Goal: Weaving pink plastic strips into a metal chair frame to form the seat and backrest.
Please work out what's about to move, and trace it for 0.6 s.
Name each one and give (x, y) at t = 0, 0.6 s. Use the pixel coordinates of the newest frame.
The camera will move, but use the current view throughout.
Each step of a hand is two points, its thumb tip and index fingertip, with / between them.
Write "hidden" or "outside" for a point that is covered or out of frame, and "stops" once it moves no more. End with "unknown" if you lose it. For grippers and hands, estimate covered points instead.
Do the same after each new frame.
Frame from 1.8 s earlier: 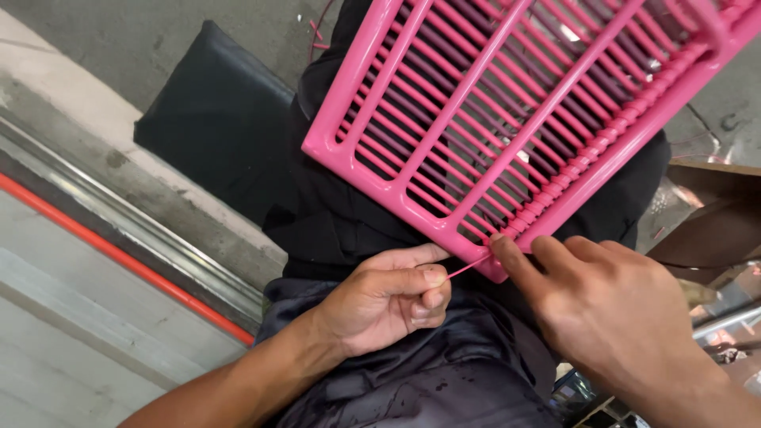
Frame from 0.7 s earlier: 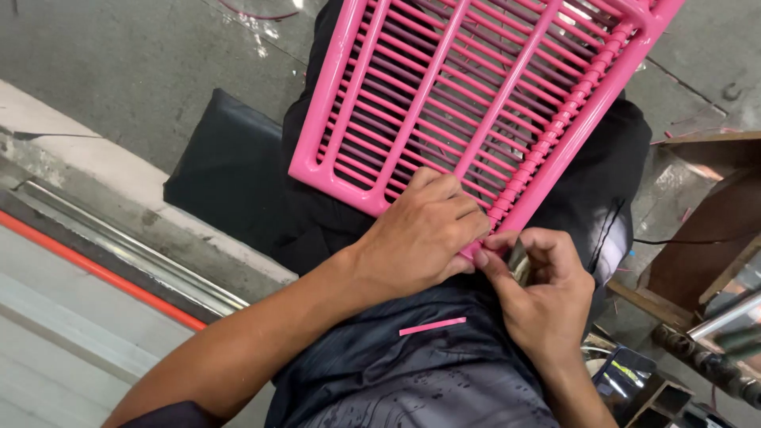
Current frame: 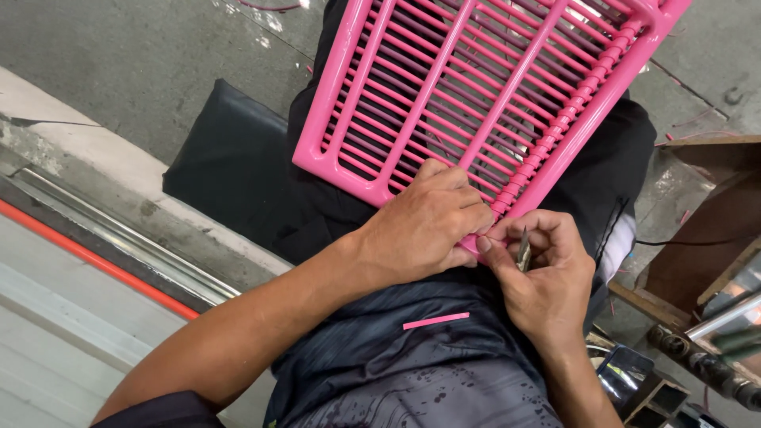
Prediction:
small metal blade: (523, 251) (509, 259)
left hand: (479, 262)/(478, 231) (459, 246)/(462, 229)

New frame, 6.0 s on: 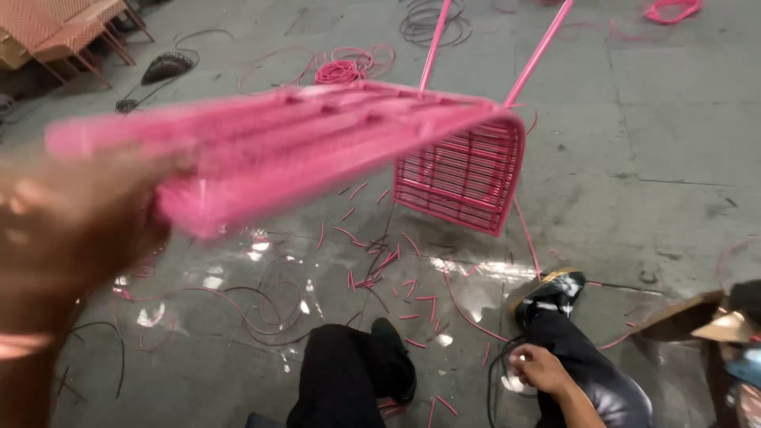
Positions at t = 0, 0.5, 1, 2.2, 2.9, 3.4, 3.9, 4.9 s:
pink woven chair: hidden hidden (440, 115) (398, 141) (399, 198) (405, 203) (404, 200) (407, 209)
right hand: (511, 358)/(510, 360) (496, 351)/(501, 351) (493, 270)/(521, 253) (514, 251)/(514, 257) (528, 338)/(527, 344) (520, 339)/(526, 320) (455, 316)/(468, 287) (505, 287)/(512, 294)

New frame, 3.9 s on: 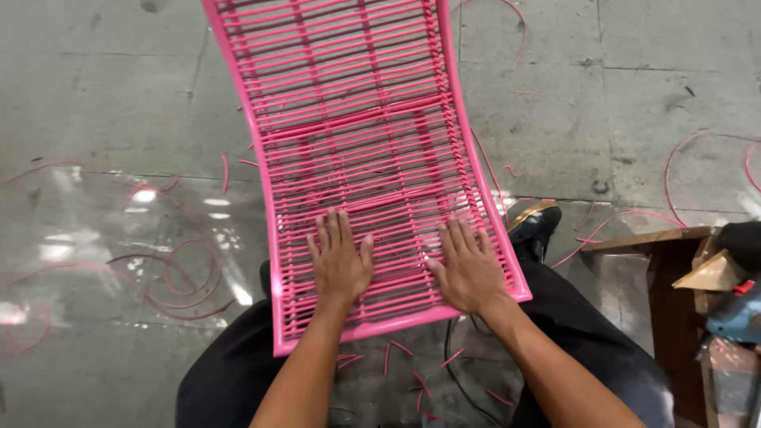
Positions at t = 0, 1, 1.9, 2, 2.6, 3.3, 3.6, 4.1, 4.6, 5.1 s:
pink woven chair: (357, 121) (362, 130) (362, 133) (362, 133) (349, 135) (362, 131) (358, 128) (359, 124) (362, 128) (368, 126)
left hand: (370, 239)/(341, 212) (370, 222)/(336, 199) (370, 221)/(337, 199) (370, 222)/(337, 200) (469, 236)/(477, 202) (478, 238)/(477, 218) (478, 238)/(479, 213) (443, 288)/(435, 256) (440, 292)/(432, 261) (440, 296)/(435, 263)
right hand: (430, 263)/(444, 225) (485, 214)/(491, 220) (486, 210)/(491, 212) (486, 210)/(486, 211) (510, 203)/(494, 205) (488, 198)/(482, 207) (482, 202)/(484, 212) (476, 193)/(481, 210) stops

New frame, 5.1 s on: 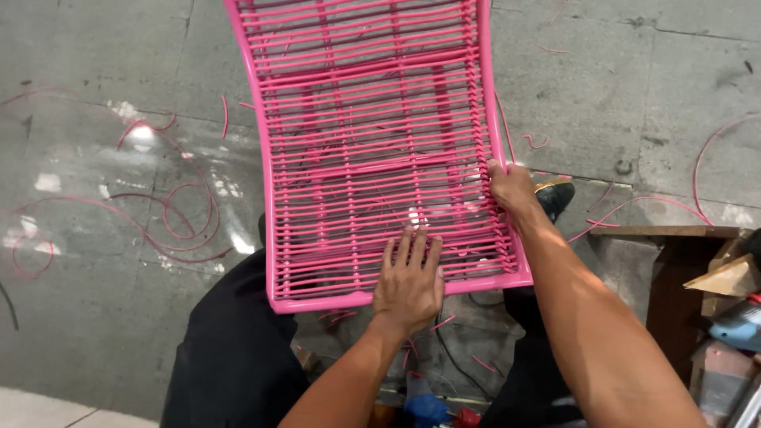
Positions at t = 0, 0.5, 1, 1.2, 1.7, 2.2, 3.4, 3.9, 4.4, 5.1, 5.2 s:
pink woven chair: (369, 74) (365, 75) (367, 80) (387, 91) (384, 97) (386, 92) (389, 111) (387, 114) (378, 102) (377, 105) (374, 107)
left hand: (440, 272)/(436, 236) (439, 271)/(435, 236) (434, 277)/(417, 237) (383, 278)/(362, 242) (330, 230)/(296, 203) (333, 226)/(298, 200) (355, 270)/(333, 238) (311, 269)/(272, 258) (305, 264)/(267, 256) (303, 266)/(269, 259) (297, 265)/(269, 261)
right hand: (491, 160)/(491, 178) (491, 157)/(488, 170) (502, 203)/(494, 206) (504, 231)/(492, 227) (436, 257)/(447, 217) (413, 193)/(429, 154) (451, 313)/(455, 287) (472, 187)/(483, 178) (450, 59)/(501, 34) (454, 56)/(499, 42) (477, 52)/(492, 42)

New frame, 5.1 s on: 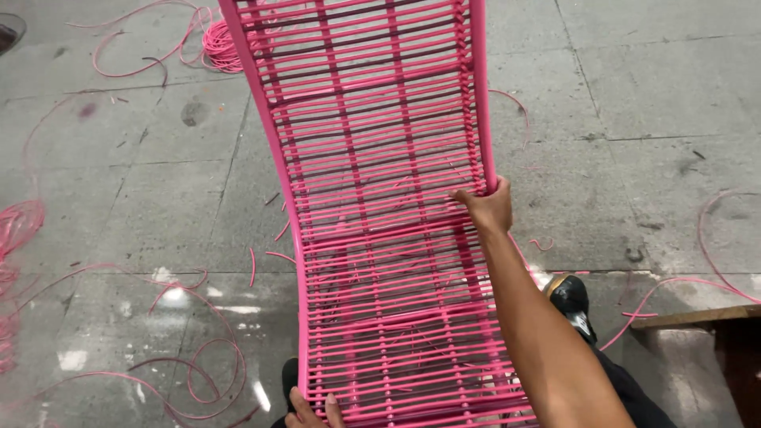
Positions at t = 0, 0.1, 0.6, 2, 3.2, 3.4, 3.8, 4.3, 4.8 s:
left hand: (328, 398)/(292, 393) (322, 398)/(292, 396) (324, 396)/(287, 392) (295, 421)/(274, 410) outside/(253, 424) outside outside outside/(260, 425) outside/(270, 413)
right hand: (453, 191)/(486, 178) (470, 187)/(480, 179) (481, 179)/(480, 181) (517, 402)/(533, 357) (509, 417)/(540, 356) (511, 418)/(541, 357) (511, 422)/(538, 359) stops

